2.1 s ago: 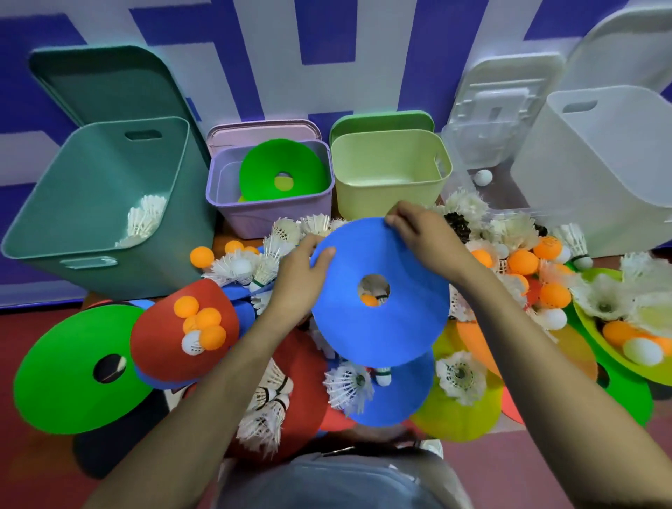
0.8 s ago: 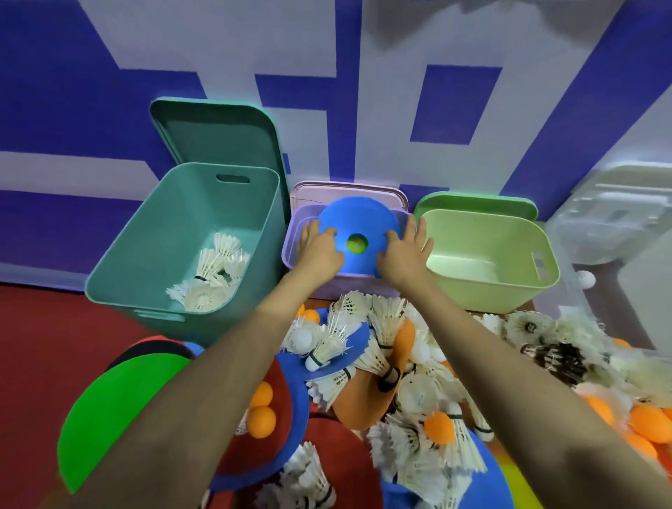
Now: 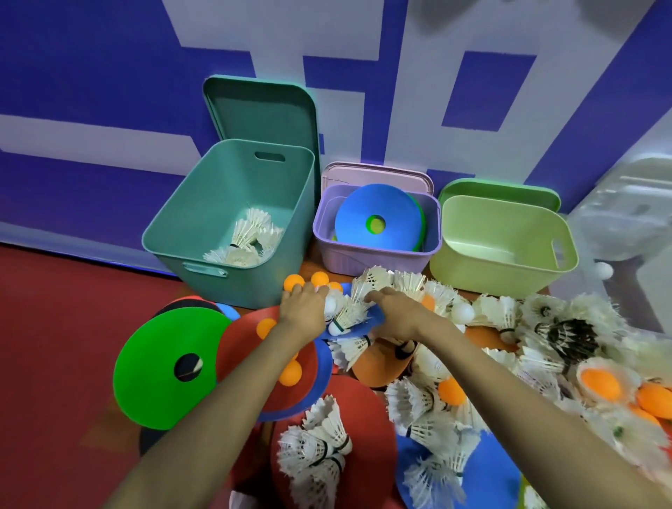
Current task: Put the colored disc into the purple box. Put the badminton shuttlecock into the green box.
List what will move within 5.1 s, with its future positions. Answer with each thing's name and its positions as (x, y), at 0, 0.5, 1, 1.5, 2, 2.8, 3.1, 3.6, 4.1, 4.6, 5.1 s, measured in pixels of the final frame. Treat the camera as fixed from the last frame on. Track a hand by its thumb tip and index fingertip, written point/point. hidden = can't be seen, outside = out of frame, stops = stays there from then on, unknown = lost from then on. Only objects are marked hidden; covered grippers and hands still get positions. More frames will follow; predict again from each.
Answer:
white shuttlecock: (348, 317) (348, 317) (362, 307) (362, 277) (339, 266) (244, 227) hidden hidden hidden hidden hidden
white shuttlecock: (375, 280) (375, 280) (381, 270) (391, 275) (387, 258) (259, 244) hidden hidden hidden hidden hidden
white shuttlecock: hidden hidden hidden hidden (328, 303) (328, 303) (328, 303) (333, 297) (337, 287) (333, 281) (329, 280)
white shuttlecock: hidden hidden hidden hidden (365, 292) (365, 292) (365, 292) (365, 292) (365, 291) (364, 290) (361, 275)
left hand: (316, 312)/(322, 285) (318, 298)/(325, 285) (366, 319)/(350, 300) (371, 289)/(350, 272) (333, 277)/(332, 260) (245, 218)/(234, 202) (301, 253)/(305, 251) (330, 299)/(334, 289) (323, 276)/(319, 281) (336, 294)/(326, 273) (337, 291)/(322, 276)
right hand: (371, 331)/(364, 297) (349, 320)/(351, 290) (378, 280)/(372, 285) (399, 268)/(389, 258) (393, 265)/(389, 253) (259, 178)/(262, 165) (329, 232)/(325, 225) (360, 303)/(356, 278) (347, 292)/(347, 276) (372, 278)/(359, 262) (371, 272)/(364, 275)

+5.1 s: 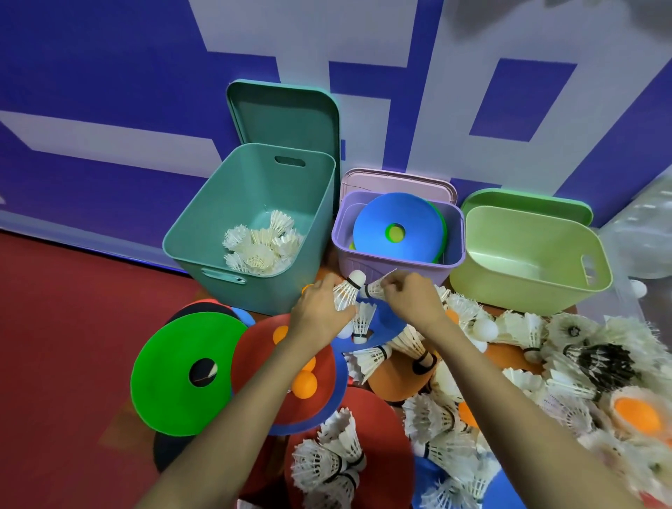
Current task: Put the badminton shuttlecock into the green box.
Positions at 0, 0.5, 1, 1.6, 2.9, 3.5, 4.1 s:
white shuttlecock: (348, 291) (278, 201) (264, 238) hidden hidden hidden hidden
white shuttlecock: (380, 287) (312, 181) (286, 237) hidden hidden hidden hidden
white shuttlecock: (325, 311) (325, 311) (325, 311) hidden (352, 289) (263, 211) (261, 220)
white shuttlecock: (363, 322) (363, 322) (363, 322) (363, 322) (387, 280) (300, 180) (298, 227)
left hand: (356, 303)/(340, 286) (284, 212)/(269, 199) (276, 222)/(247, 212) (348, 295)/(350, 287) (332, 283)/(350, 281) (247, 215)/(264, 203) (285, 228)/(292, 216)
right hand: (391, 284)/(383, 286) (324, 184)/(317, 179) (283, 207)/(286, 185) (384, 297)/(383, 287) (398, 283)/(393, 273) (309, 181)/(305, 173) (326, 216)/(323, 205)

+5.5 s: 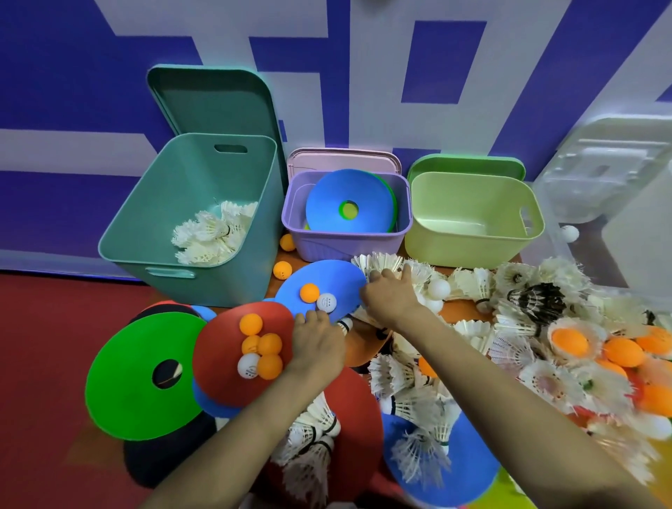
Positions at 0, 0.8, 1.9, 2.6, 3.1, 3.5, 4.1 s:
white shuttlecock: (341, 327) (340, 333) (181, 199) (195, 235) (178, 241) hidden hidden
white shuttlecock: (370, 317) (374, 311) (243, 163) (203, 187) (208, 215) hidden hidden
left hand: (332, 330)/(328, 328) (330, 337)/(333, 324) (183, 210)/(194, 205) (179, 236)/(188, 237) (263, 238)/(262, 225) (383, 335)/(377, 321) (397, 376)/(393, 381)
right hand: (373, 296)/(367, 294) (377, 301)/(375, 294) (262, 174)/(269, 175) (230, 183)/(224, 179) (292, 231)/(290, 219) (416, 320)/(412, 309) (419, 355)/(418, 334)

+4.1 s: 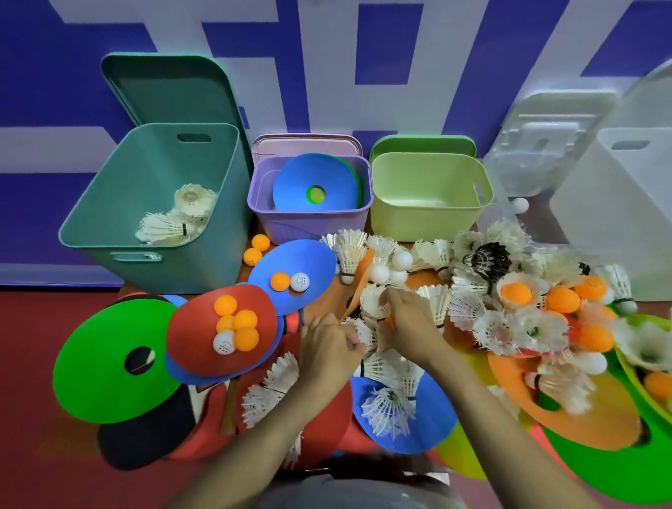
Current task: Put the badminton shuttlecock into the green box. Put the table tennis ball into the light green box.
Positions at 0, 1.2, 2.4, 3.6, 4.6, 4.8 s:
white shuttlecock: (359, 334) (304, 231) (166, 165) (181, 182) stops
white shuttlecock: (376, 302) (346, 256) (206, 157) (211, 182) stops
white table tennis ball: (225, 342) (225, 342) (225, 342) (225, 342) (227, 335) (237, 285)
orange table tennis ball: (246, 339) (246, 339) (246, 339) (246, 339) (248, 323) (272, 277)
left hand: (363, 337)/(360, 342) (295, 230)/(294, 235) (152, 160)/(154, 165) (227, 370)/(226, 357) (228, 329)/(217, 320) (243, 293)/(233, 275)
right hand: (383, 318)/(382, 300) (347, 233)/(349, 223) (206, 148)/(203, 150) (278, 349)/(273, 330) (241, 331)/(240, 311) (265, 288)/(262, 272)

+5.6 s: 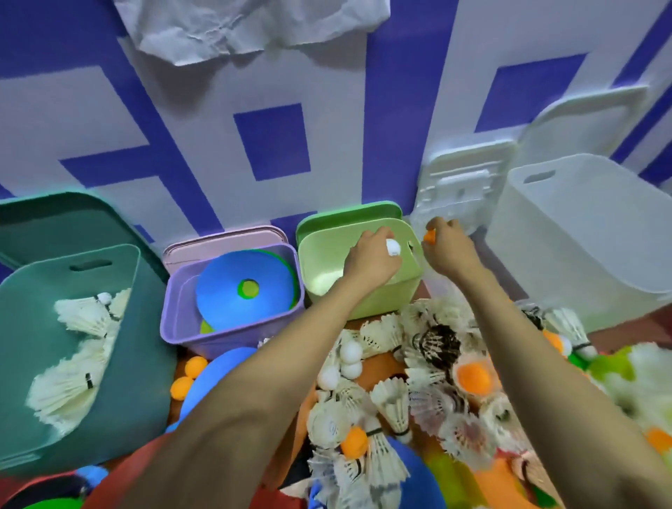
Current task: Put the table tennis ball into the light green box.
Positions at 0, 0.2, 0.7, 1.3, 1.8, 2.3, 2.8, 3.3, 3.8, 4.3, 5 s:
white table tennis ball: (392, 248) (440, 242) hidden hidden hidden hidden hidden hidden hidden hidden hidden
orange table tennis ball: (429, 238) (459, 249) hidden hidden hidden hidden hidden hidden hidden hidden hidden
orange table tennis ball: (146, 478) (146, 478) (146, 478) (146, 478) (150, 480) (161, 470) (210, 367) (419, 262) (463, 257) hidden hidden
orange table tennis ball: (165, 493) (165, 493) (165, 493) (165, 493) (165, 493) (166, 480) (249, 359) (477, 262) (476, 280) hidden hidden
left hand: (394, 255)/(391, 237) (445, 247)/(437, 233) (462, 256)/(455, 241) (223, 412)/(225, 401) (155, 508)/(142, 457) (157, 470)/(160, 449) (221, 380)/(213, 344) (427, 270)/(422, 249) (467, 263)/(457, 247) (456, 265)/(453, 246) (212, 425)/(211, 405)
right hand: (428, 239)/(431, 228) (459, 252)/(461, 243) (474, 275)/(469, 265) (242, 404)/(238, 382) (190, 475)/(186, 455) (177, 470)/(171, 449) (253, 367)/(244, 334) (468, 266)/(471, 242) (477, 285)/(474, 280) (461, 274)/(462, 267) (231, 440)/(231, 422)

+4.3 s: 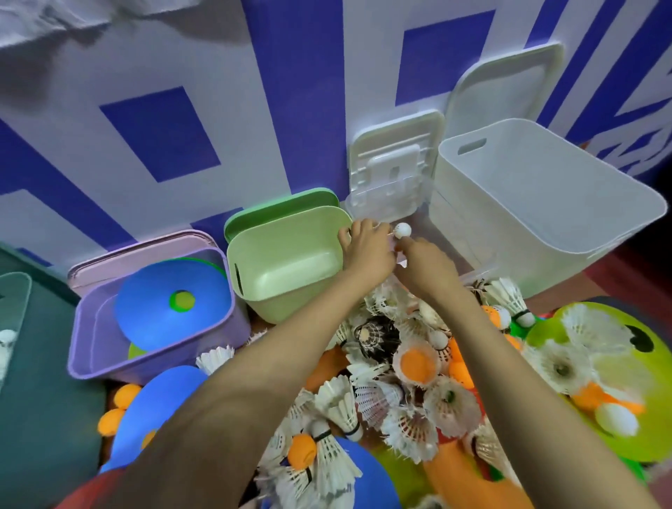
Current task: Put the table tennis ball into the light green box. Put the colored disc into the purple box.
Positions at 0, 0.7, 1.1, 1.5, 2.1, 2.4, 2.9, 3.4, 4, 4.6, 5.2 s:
orange table tennis ball: outside outside outside outside (110, 439) (223, 320) (390, 247) (389, 239) hidden hidden hidden
orange table tennis ball: (172, 428) (172, 428) (172, 429) (171, 430) (186, 361) (288, 288) (420, 253) (411, 257) hidden hidden hidden
left hand: (392, 249)/(388, 228) (126, 471)/(126, 446) outside outside (131, 430)/(117, 396) (232, 326)/(226, 295) (393, 253)/(382, 235) (394, 240)/(384, 220) (208, 395)/(211, 369) outside outside
right hand: (398, 258)/(399, 249) (148, 484)/(150, 462) (133, 488)/(126, 456) (153, 437)/(137, 425) (161, 391)/(155, 360) (268, 316)/(262, 280) (423, 258)/(426, 238) (418, 258)/(413, 243) (216, 387)/(214, 365) (160, 441)/(161, 415) (110, 488)/(133, 457)

